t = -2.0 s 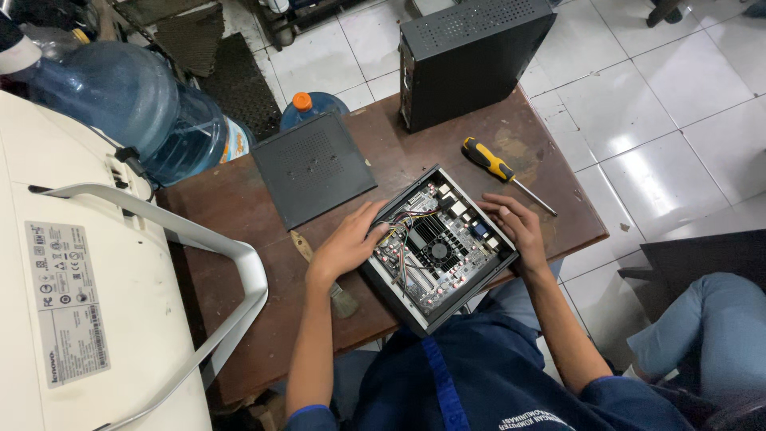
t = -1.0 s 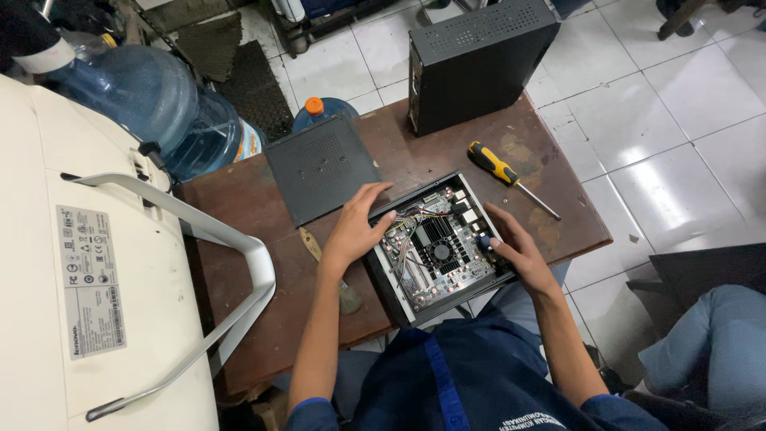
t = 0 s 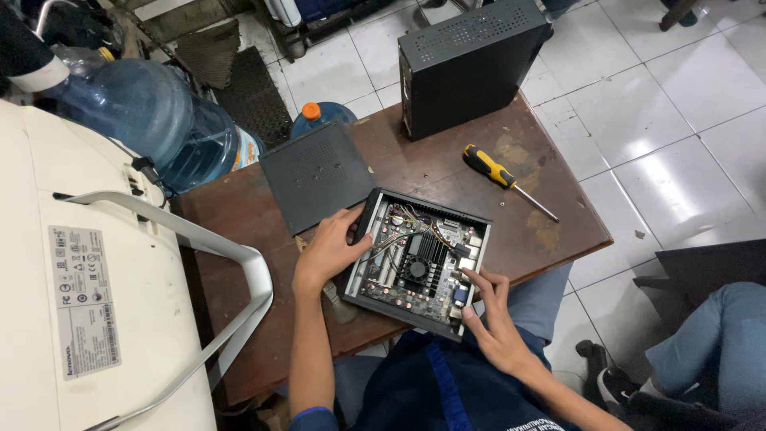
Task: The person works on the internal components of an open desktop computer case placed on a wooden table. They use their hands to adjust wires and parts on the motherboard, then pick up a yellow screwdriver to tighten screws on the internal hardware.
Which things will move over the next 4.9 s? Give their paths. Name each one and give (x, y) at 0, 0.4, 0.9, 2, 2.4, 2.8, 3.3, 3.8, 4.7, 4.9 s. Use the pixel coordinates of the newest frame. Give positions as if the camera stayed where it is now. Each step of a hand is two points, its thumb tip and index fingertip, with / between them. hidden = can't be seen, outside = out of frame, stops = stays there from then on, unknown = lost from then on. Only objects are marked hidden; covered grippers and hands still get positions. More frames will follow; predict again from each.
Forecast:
yellow and black screwdriver: (506, 180) (506, 180) (500, 174) (457, 180) (452, 176) (454, 173) (449, 172) (446, 175) (397, 193) (398, 194)
left hand: (369, 233)/(371, 203) (371, 234)/(366, 206) (370, 233)/(363, 205) (373, 233)/(365, 204) (372, 232)/(364, 203) (372, 234)/(364, 204) (371, 232)/(365, 204) (374, 230)/(369, 201) (379, 208)/(381, 196) (373, 208)/(379, 203)
right hand: (467, 306)/(465, 271) (518, 207)/(527, 187) (475, 174)/(474, 149) (433, 187)/(424, 166) (426, 182)/(416, 163) (435, 180)/(421, 158) (419, 181)/(412, 162) (421, 182)/(415, 167) (383, 210)/(383, 194) (383, 210)/(379, 194)

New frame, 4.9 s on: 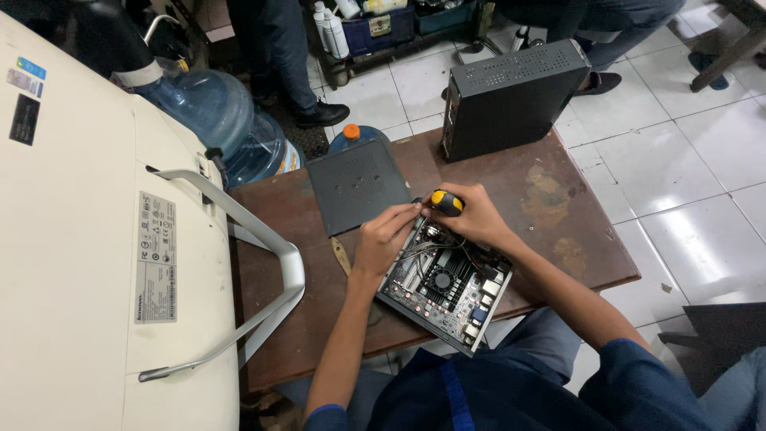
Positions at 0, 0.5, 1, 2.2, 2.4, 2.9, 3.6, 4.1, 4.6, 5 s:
yellow and black screwdriver: (439, 205) (500, 206) (503, 224) (504, 234) (505, 237) (498, 244) (481, 261) (460, 263) (462, 267) (477, 266)
left hand: (415, 215)/(422, 210) (406, 210)/(417, 202) (414, 214)/(421, 210) (425, 226)/(430, 211) (428, 232)/(429, 210) (443, 245)/(419, 185) (462, 264)/(460, 258) (440, 255)/(439, 253) (444, 253)/(443, 246) (455, 251)/(457, 243)
right hand: (424, 217)/(423, 202) (488, 204)/(494, 171) (547, 236)/(518, 216) (556, 233)/(525, 224) (555, 233)/(525, 225) (549, 241)/(516, 234) (526, 251)/(490, 250) (479, 319)/(477, 330) (474, 311)/(487, 259) (488, 295)/(489, 267)

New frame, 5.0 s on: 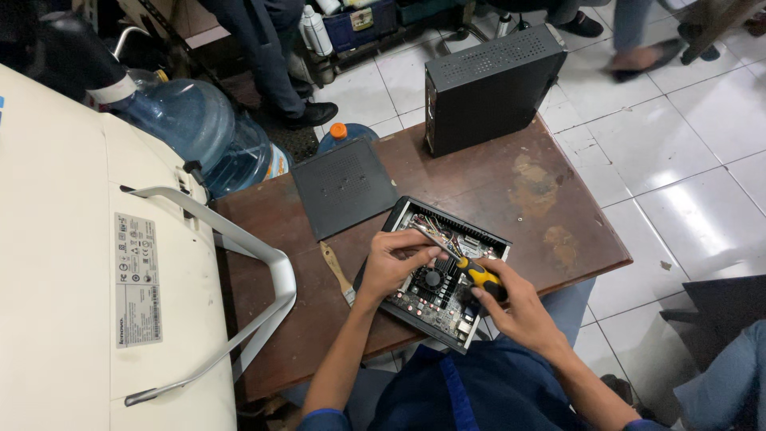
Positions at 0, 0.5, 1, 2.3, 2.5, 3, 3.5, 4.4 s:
yellow and black screwdriver: (462, 262) (481, 258) (468, 246) (459, 242) stops
left hand: (438, 250)/(440, 241) (396, 220)/(385, 205) (394, 224)/(389, 210) (393, 225)/(387, 209) (393, 224)/(388, 208) (394, 228)/(390, 211) stops
right hand: (476, 291)/(475, 262) (505, 280)/(497, 259) (492, 266)/(482, 247) (480, 260)/(472, 239) (479, 260)/(472, 240) (480, 259)/(472, 240) (475, 257)/(470, 240) (483, 251)/(483, 235)

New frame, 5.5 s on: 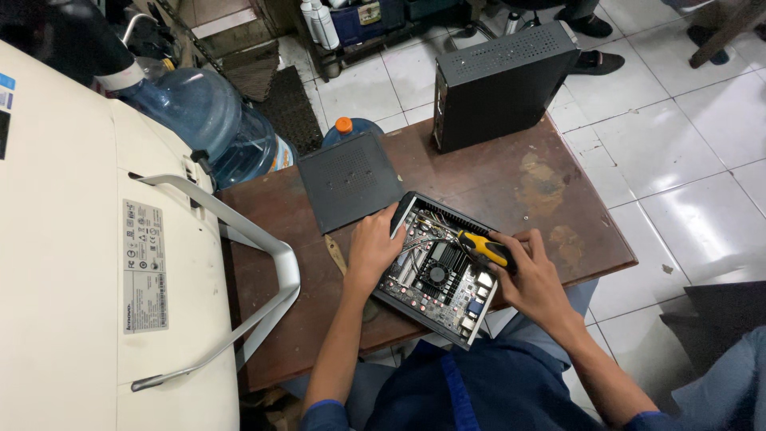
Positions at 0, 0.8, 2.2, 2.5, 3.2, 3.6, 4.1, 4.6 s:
right hand: (493, 264)/(492, 234) (509, 258)/(507, 233) (520, 253)/(514, 216) (514, 259)/(506, 232) (512, 256)/(506, 234) (517, 259)/(509, 243) (517, 249)/(511, 233) (508, 262)/(496, 231)

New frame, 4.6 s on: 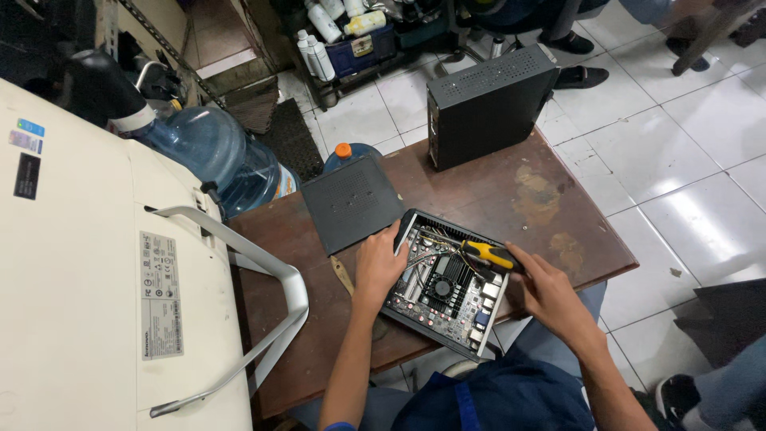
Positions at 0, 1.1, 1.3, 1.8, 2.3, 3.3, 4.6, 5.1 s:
right hand: (513, 272)/(500, 242) (509, 260)/(509, 248) (519, 256)/(505, 232) (518, 274)/(504, 242) (515, 264)/(501, 239) (514, 273)/(502, 238) (514, 268)/(504, 246) (517, 263)/(506, 244)

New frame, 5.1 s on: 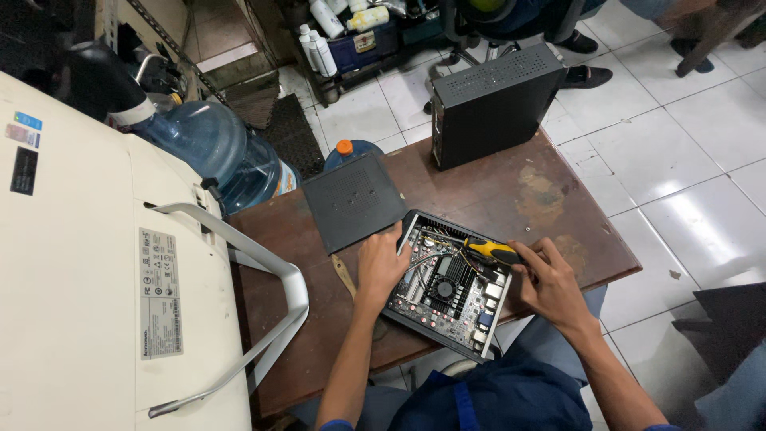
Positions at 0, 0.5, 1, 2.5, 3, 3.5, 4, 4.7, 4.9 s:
right hand: (519, 265)/(508, 245) (511, 259)/(507, 246) (503, 275)/(511, 255) (496, 260)/(505, 241) (503, 258)/(501, 238) (498, 262)/(504, 243) (499, 249)/(499, 231) (510, 274)/(506, 242) (504, 260)/(501, 241)

